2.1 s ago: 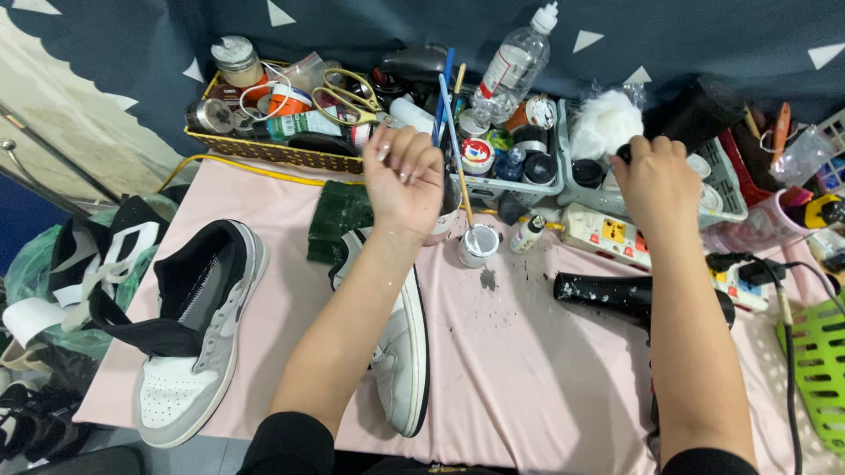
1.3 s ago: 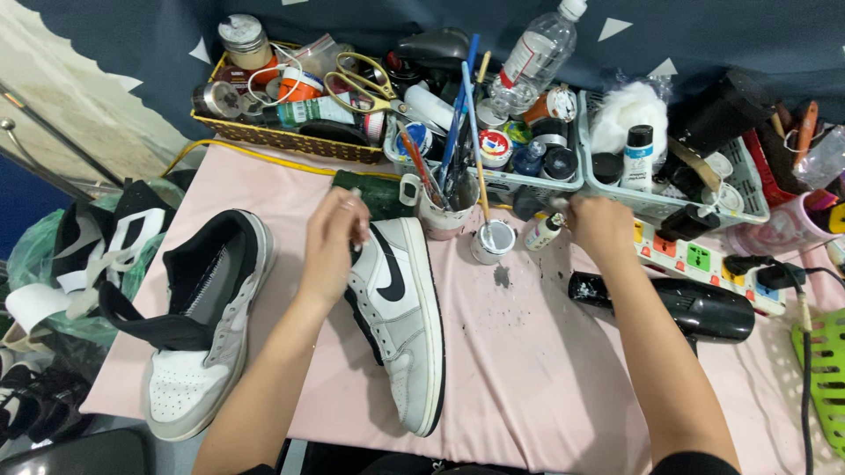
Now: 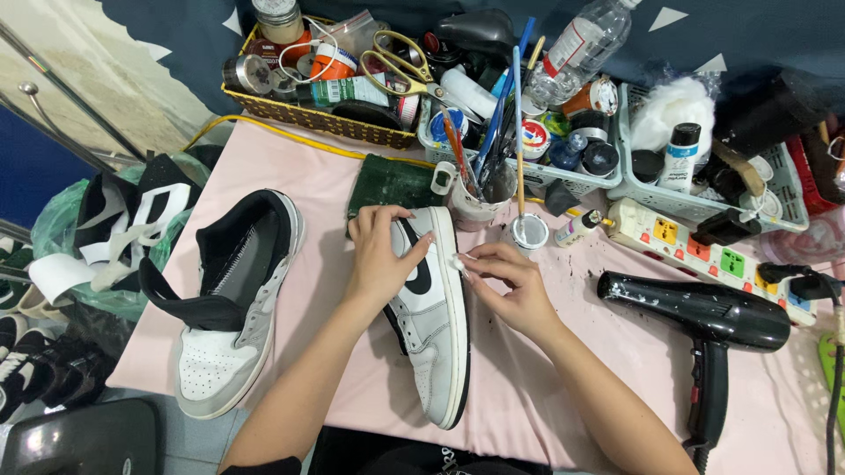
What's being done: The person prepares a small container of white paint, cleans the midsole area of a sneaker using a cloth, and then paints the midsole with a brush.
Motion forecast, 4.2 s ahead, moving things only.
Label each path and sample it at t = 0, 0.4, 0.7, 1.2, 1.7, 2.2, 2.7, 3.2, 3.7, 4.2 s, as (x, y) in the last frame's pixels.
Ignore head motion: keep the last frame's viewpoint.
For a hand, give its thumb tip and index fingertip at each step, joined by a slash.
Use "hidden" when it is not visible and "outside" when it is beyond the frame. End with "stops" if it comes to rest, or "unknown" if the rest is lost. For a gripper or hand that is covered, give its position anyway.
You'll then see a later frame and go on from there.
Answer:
small white cotton wad: (457, 263) (466, 271) (459, 278) (457, 265) (475, 262) (467, 287) (461, 287) (464, 264) (454, 303) (468, 304)
right hand: (473, 278)/(464, 260) (477, 282)/(471, 270) (473, 285)/(465, 277) (473, 279)/(466, 269) (495, 272)/(493, 256) (477, 291)/(477, 291) (480, 293)/(478, 294) (475, 276)/(474, 275) (475, 302)/(469, 304) (487, 303)/(485, 302)

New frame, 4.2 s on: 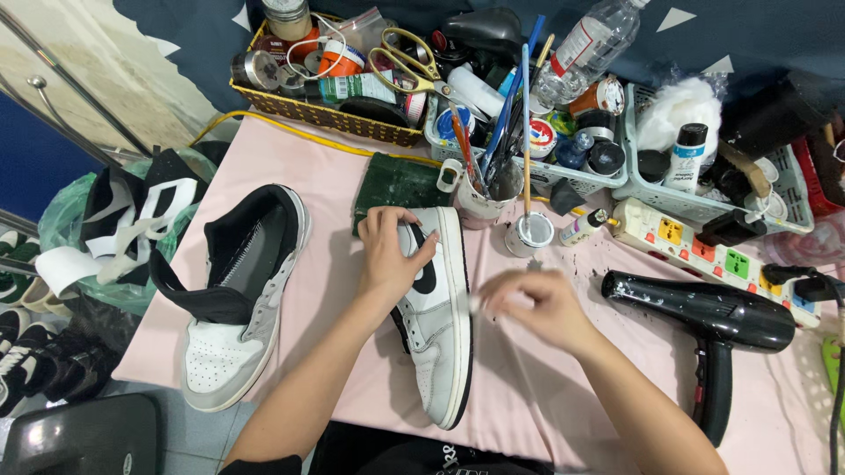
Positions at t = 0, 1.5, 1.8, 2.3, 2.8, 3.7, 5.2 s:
small white cotton wad: (474, 303) (527, 277) (581, 285) (613, 218) hidden hidden (603, 226)
small white paint bottle: (581, 227) (581, 227) (581, 227) (581, 227) (581, 227) (581, 227) (585, 286)
left hand: (434, 240)/(411, 221) (432, 241)/(419, 221) (455, 284)/(467, 271) (453, 274)/(461, 256) (447, 252)/(448, 222) (574, 274)/(565, 236) (577, 302)/(577, 265)
right hand: (493, 304)/(492, 302) (537, 290)/(543, 285) (596, 290)/(601, 277) (621, 225)/(625, 213) (605, 190)/(609, 177) (585, 221)/(616, 221) (618, 258)/(611, 279)

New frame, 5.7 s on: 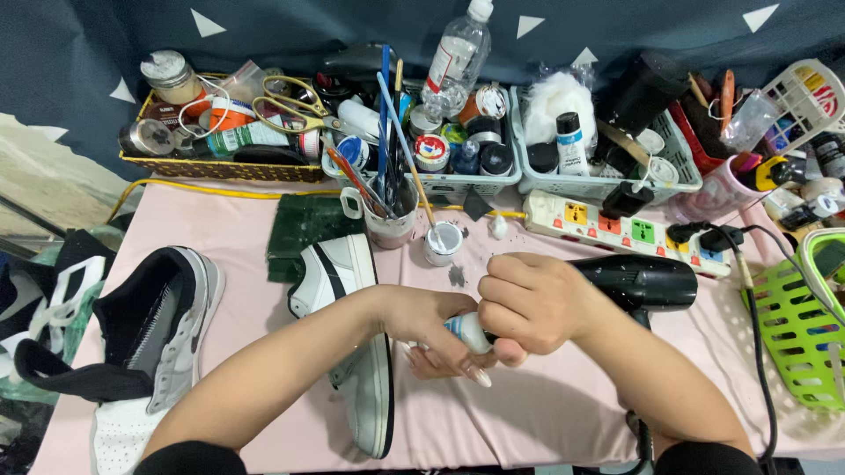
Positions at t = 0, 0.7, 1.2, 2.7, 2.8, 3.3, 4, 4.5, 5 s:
small white paint bottle: (465, 332) (451, 287) (446, 280) hidden hidden hidden hidden hidden hidden
small black bottle cap: (491, 336) (477, 277) (519, 253) (487, 259) stops
left hand: (469, 376)/(460, 370) (470, 320)/(468, 282) (446, 305)/(458, 272) (421, 228)/(420, 227) (423, 227)/(420, 226) (426, 227)/(426, 225) (427, 226)/(429, 224) stops
right hand: (489, 334)/(498, 310) (483, 305)/(476, 263) (524, 272)/(524, 245) (491, 272)/(487, 254) stops

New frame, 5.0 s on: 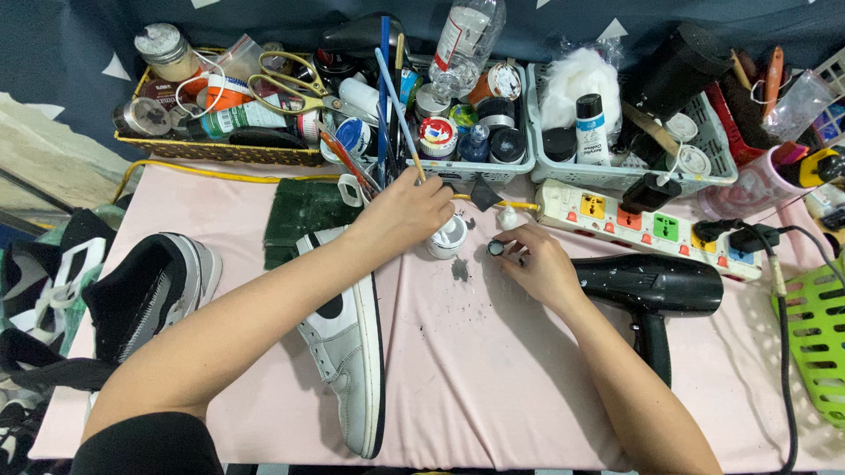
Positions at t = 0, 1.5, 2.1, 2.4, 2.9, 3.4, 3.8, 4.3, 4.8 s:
small white paint bottle: hidden (418, 195) (427, 191) (431, 197) (418, 187) (427, 221) (432, 226) (440, 249) (449, 272)
small black bottle cap: (496, 247) (496, 246) (497, 247) (496, 248) (494, 248) (481, 231) (467, 226) (470, 245) (480, 265)
left hand: (429, 216)/(437, 207) (421, 219)/(437, 207) (433, 213)/(449, 209) (437, 219)/(454, 215) (428, 209)/(446, 200) (433, 236)/(424, 204) (438, 245)/(430, 208) (445, 272)/(444, 232) (459, 297)/(457, 251)
right hand: (500, 262)/(499, 244) (500, 261)/(498, 243) (498, 260)/(498, 243) (496, 260)/(497, 242) (495, 261)/(498, 244) (485, 247)/(489, 227) (471, 240)/(472, 220) (474, 259)/(466, 233) (489, 276)/(485, 250)

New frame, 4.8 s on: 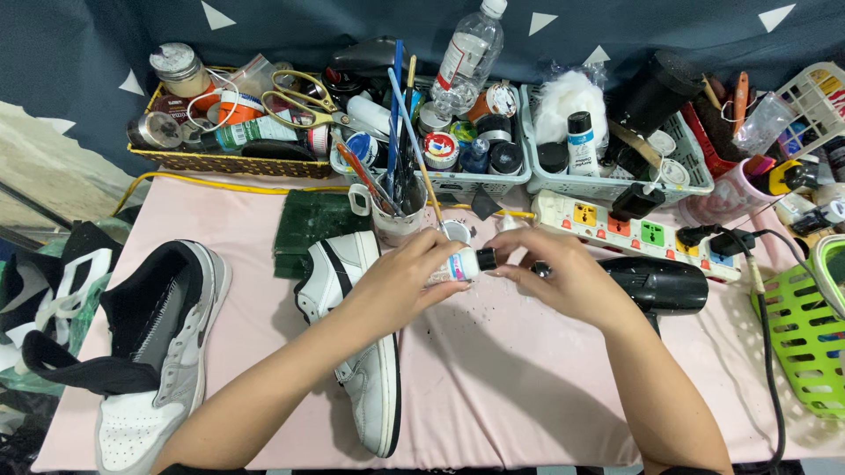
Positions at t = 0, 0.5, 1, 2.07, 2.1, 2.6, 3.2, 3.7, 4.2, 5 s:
small white paint bottle: (457, 267) (486, 312) (475, 301) hidden hidden hidden (569, 158) stops
small black bottle cap: (486, 259) (526, 308) (515, 299) hidden hidden hidden (569, 149) stops
paintbrush with light blue handle: (417, 150) (417, 150) (417, 150) (417, 150) (417, 150) (417, 150) (418, 154) (534, 171) (578, 262) (551, 272)
white tube with blue label and black cap: (581, 144) (581, 144) (581, 144) (581, 144) (581, 144) (575, 127) stops
left hand: (465, 291)/(461, 249) (494, 343)/(504, 301) (487, 328)/(494, 297) (452, 274)/(421, 239) (453, 273)/(422, 237) (454, 261)/(435, 222) (456, 264)/(440, 218) (464, 260)/(461, 217) (446, 264)/(442, 213) (438, 261)/(431, 214)
right hand: (493, 270)/(489, 247) (525, 289)/(508, 283) (523, 314)/(516, 284) (565, 142)/(591, 147) (564, 142)/(590, 146) (542, 158)/(597, 159) (418, 178)/(429, 176) (508, 185)/(512, 188) (518, 248)/(520, 243) (497, 265)/(503, 259)

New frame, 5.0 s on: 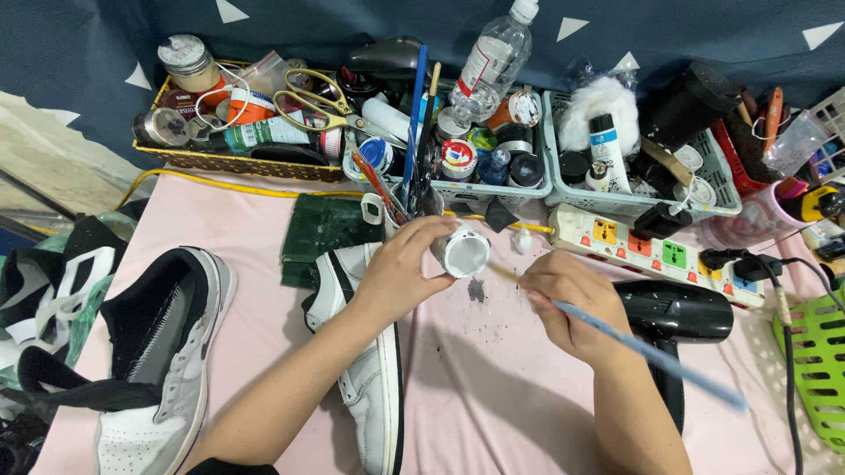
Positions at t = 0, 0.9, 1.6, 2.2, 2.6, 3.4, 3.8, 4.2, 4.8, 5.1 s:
small open jar of white paint: (463, 252) (463, 251) (460, 253) (461, 252) (461, 252) (462, 252) (461, 252) (462, 251) (465, 279) (449, 277)
paintbrush with light blue handle: (594, 322) (585, 321) (574, 312) (579, 312) (579, 305) (574, 317) (569, 327) (578, 320) (537, 241) (508, 229)
left hand: (456, 279)/(451, 230) (456, 278)/(450, 231) (454, 279)/(447, 232) (455, 275)/(446, 233) (455, 276)/(447, 232) (454, 274)/(449, 232) (455, 274)/(447, 229) (454, 275)/(447, 229) (449, 296)/(465, 228) (426, 254)/(438, 219)
right hand: (521, 290)/(528, 286) (519, 282)/(527, 278) (506, 281)/(516, 274) (509, 286)/(521, 280) (511, 284)/(522, 277) (501, 294)/(516, 286) (503, 292)/(514, 280) (507, 287)/(519, 279) (506, 259)/(511, 261) (479, 249)/(485, 245)

